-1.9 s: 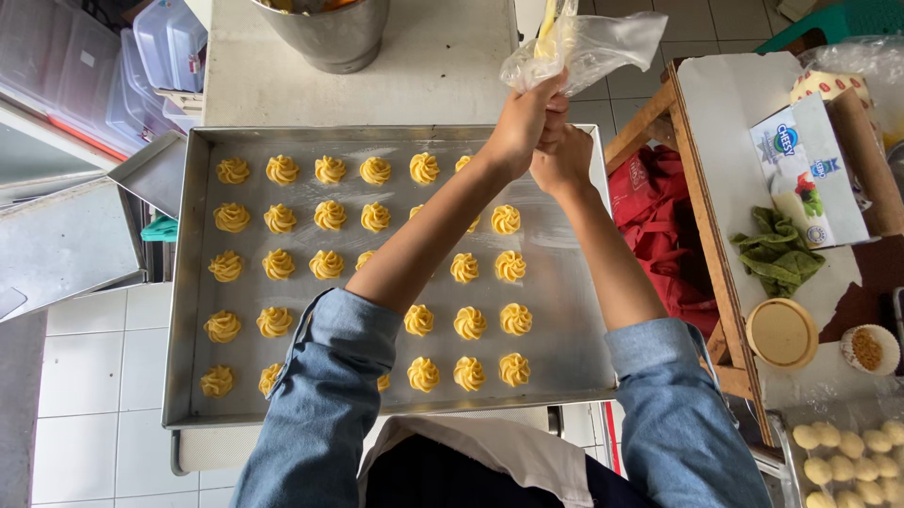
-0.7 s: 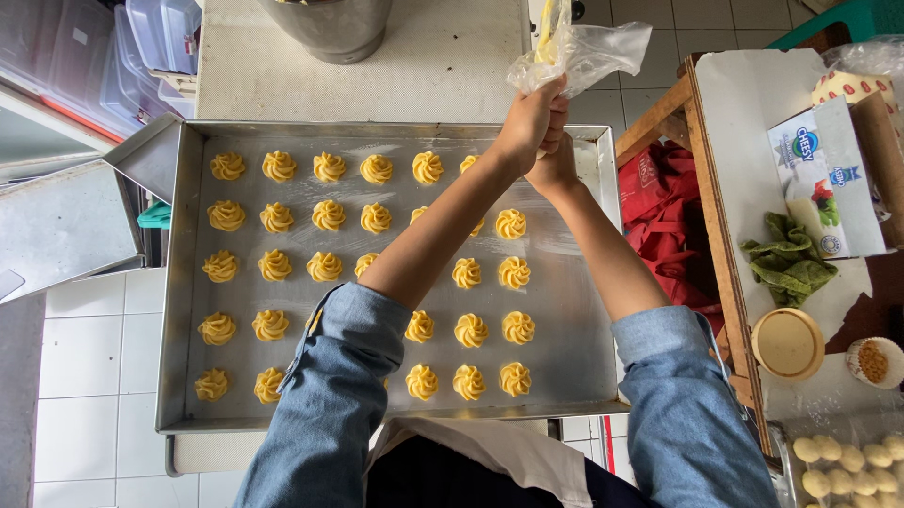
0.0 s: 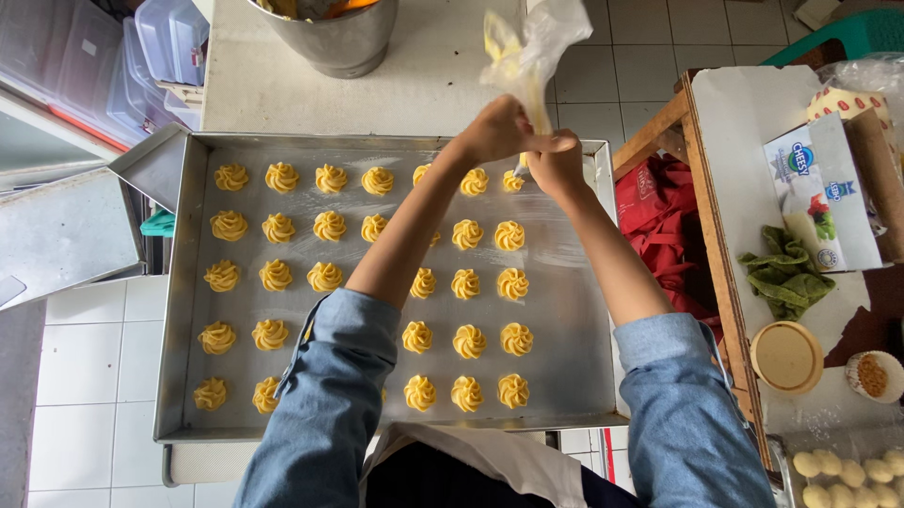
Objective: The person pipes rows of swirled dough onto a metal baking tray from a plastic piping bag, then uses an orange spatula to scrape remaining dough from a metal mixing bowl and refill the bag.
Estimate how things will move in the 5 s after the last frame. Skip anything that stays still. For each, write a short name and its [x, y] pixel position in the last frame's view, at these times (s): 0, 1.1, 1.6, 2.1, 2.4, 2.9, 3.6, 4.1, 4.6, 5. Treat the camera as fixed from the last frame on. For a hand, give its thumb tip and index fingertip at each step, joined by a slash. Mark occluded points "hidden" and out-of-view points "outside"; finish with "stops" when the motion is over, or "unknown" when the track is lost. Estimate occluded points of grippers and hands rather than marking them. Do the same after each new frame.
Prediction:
clear piping bag with metal nozzle: [534, 82] [577, 144] [620, 163] [591, 186] [581, 184] [579, 186] [574, 192] [564, 195] [585, 188] [608, 143]
dough-smeared plastic piping bag: [506, 59] hidden hidden hidden hidden [581, 218] hidden hidden hidden hidden
left hand: [555, 150]/[515, 143] [528, 162]/[529, 140] [526, 160]/[530, 112] [527, 163]/[531, 108] [528, 165]/[530, 115] [529, 172]/[529, 124] [524, 169]/[516, 130] [517, 169]/[516, 124] [517, 179]/[511, 161] [516, 174]/[509, 160]
right hand: [525, 134]/[529, 140] [562, 151]/[564, 140] [541, 144]/[537, 141] [534, 149]/[535, 132] [526, 151]/[531, 144] [527, 162]/[532, 143] [518, 167]/[524, 144] [514, 163]/[520, 144] [517, 163]/[527, 135] [530, 160]/[522, 155]

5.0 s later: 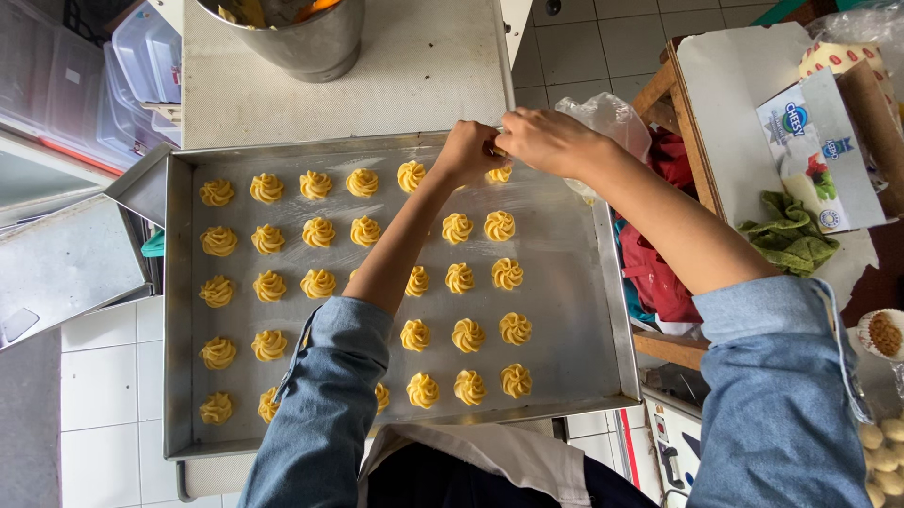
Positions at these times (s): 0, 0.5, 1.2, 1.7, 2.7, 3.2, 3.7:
clear piping bag with metal nozzle: [593, 124] [604, 120] [573, 179] [568, 179] [543, 179] [538, 190] [588, 179]
dough-smeared plastic piping bag: hidden hidden [565, 214] [563, 216] [544, 215] [543, 225] [569, 202]
left hand: [504, 165]/[496, 152] [507, 166]/[496, 153] [507, 160]/[497, 148] [507, 160]/[499, 148] [506, 161]/[495, 154] [504, 168]/[494, 154] [526, 164]/[524, 111]
right hand: [516, 150]/[507, 146] [514, 144]/[522, 143] [523, 148]/[520, 144] [508, 141]/[514, 131] [501, 149]/[507, 132] [495, 153]/[506, 138] [529, 129]/[533, 102]

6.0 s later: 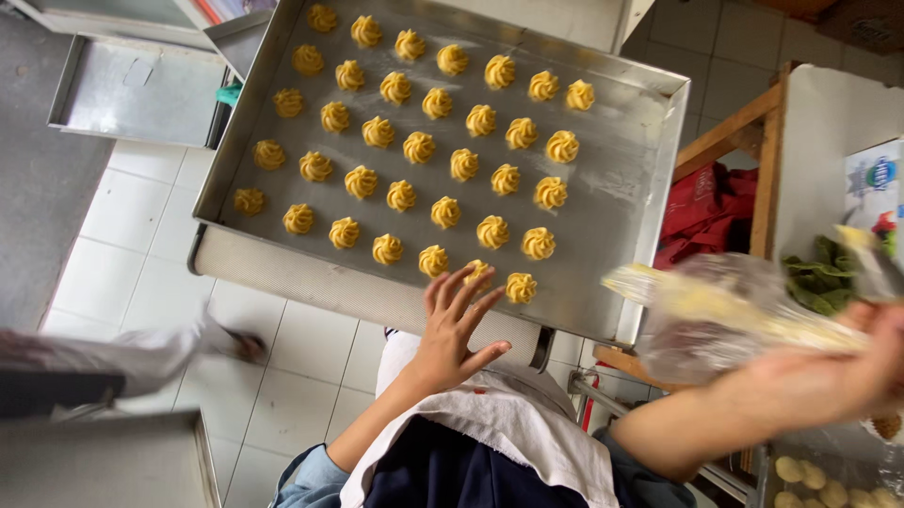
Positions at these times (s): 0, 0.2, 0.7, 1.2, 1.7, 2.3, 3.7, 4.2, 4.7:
clear piping bag with metal nozzle: hidden [625, 264] [423, 111] outside outside outside outside outside outside
dough-smeared plastic piping bag: hidden [617, 258] [427, 102] outside outside outside outside outside outside
left hand: [513, 344]/[497, 282] [551, 339]/[550, 262] [355, 172]/[341, 56] outside outside outside outside outside outside

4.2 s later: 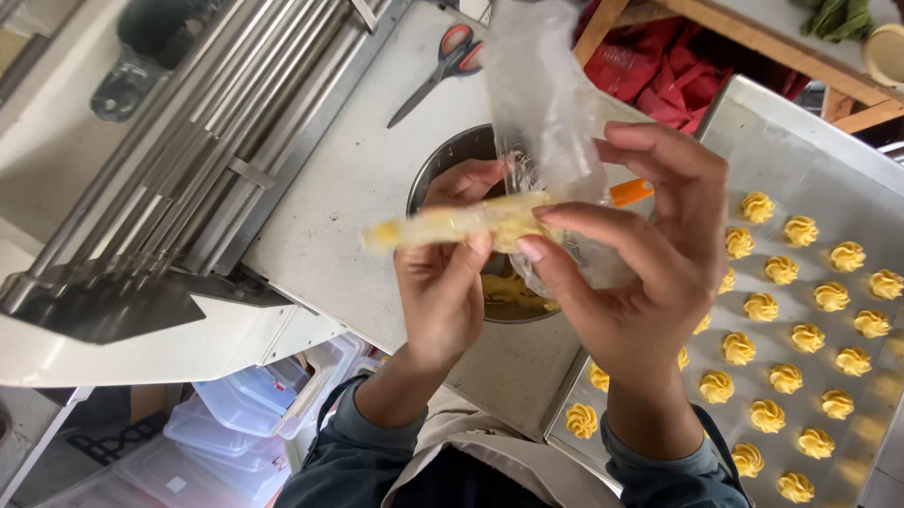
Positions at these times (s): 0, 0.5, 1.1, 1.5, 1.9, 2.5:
clear piping bag with metal nozzle: [544, 127] [544, 121] [544, 180] [541, 289] [544, 251] [551, 218]
dough-smeared plastic piping bag: [466, 223] [494, 245] [525, 206] [550, 253] [530, 228] [529, 213]
left hand: [474, 225]/[474, 205] [472, 241]/[460, 219] [425, 225]/[437, 214] [564, 335]/[503, 209] [479, 220]/[488, 217] [487, 230]/[489, 219]
right hand: [529, 228]/[556, 206] [592, 214]/[607, 213] [634, 151]/[628, 147] [561, 167]/[567, 157] [565, 160]/[582, 133] [579, 199]/[588, 187]

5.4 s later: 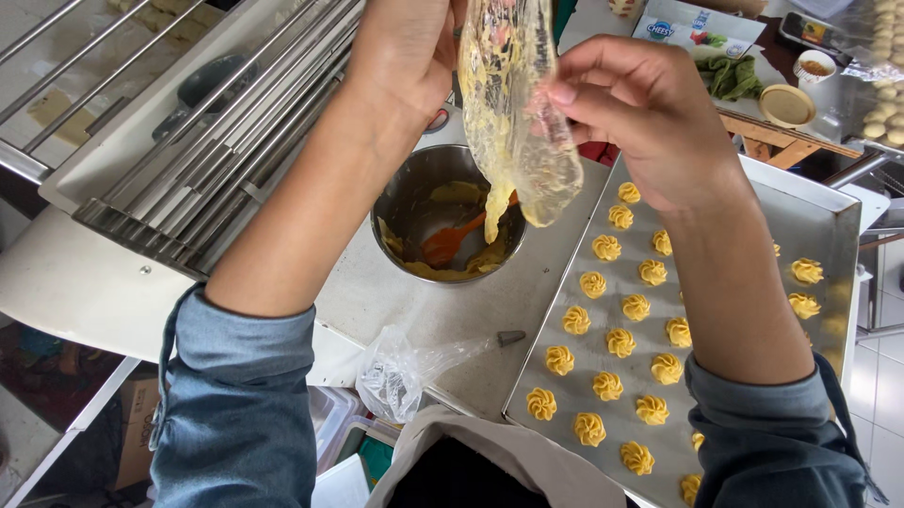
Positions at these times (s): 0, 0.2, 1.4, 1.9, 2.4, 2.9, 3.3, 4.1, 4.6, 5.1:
dough-smeared plastic piping bag: [511, 106] [502, 98] [484, 160] [471, 158] [466, 120] [484, 156] [492, 230] [479, 271] [409, 277] [405, 267]
right hand: [563, 87]/[547, 82] [549, 63]/[543, 71] [570, 170]/[546, 150] [528, 206]/[559, 168] [542, 92]/[530, 93] [561, 129]/[522, 113] [593, 170]/[571, 166] [544, 177]/[520, 166] [488, 178]/[478, 181] [448, 204]/[437, 196]

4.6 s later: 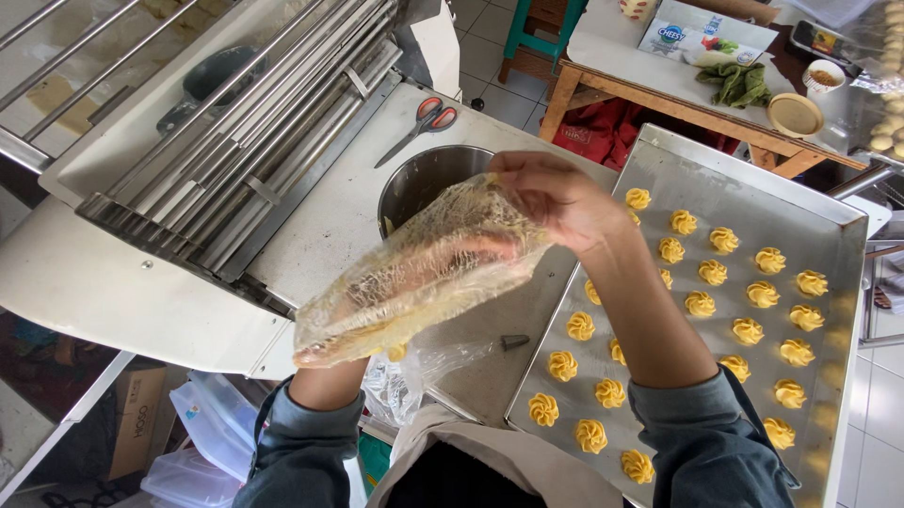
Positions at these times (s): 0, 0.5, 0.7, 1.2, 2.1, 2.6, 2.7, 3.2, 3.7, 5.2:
dough-smeared plastic piping bag: [421, 275] [417, 265] [283, 232] [310, 167] [403, 139] [401, 135] [402, 133] [424, 131] [406, 112] [378, 166]
orange spatula: [512, 213] [512, 213] [512, 213] [476, 196] [468, 158] [476, 123] [474, 137] [472, 92] [477, 143] [473, 93]
metal mixing bowl: [449, 209] [449, 209] [449, 209] [449, 209] [467, 192] [470, 183] [471, 187] [483, 219] [473, 211] [484, 219]
left hand: [394, 259]/[411, 216] [347, 213]/[369, 169] [250, 187]/[270, 146] [357, 183]/[340, 160] [427, 173]/[396, 123] [430, 162]/[399, 115] [432, 160]/[404, 115] [433, 158]/[435, 147] [417, 129]/[393, 96] [400, 179]/[394, 170]
right hand: [507, 177]/[496, 180] [461, 201]/[450, 192] [492, 157]/[501, 146] [515, 225]/[520, 223] [510, 215]/[509, 203] [517, 173]/[503, 165] [512, 183]/[495, 180] [530, 160]/[513, 150] [507, 195]/[493, 193] [525, 157]/[510, 149]

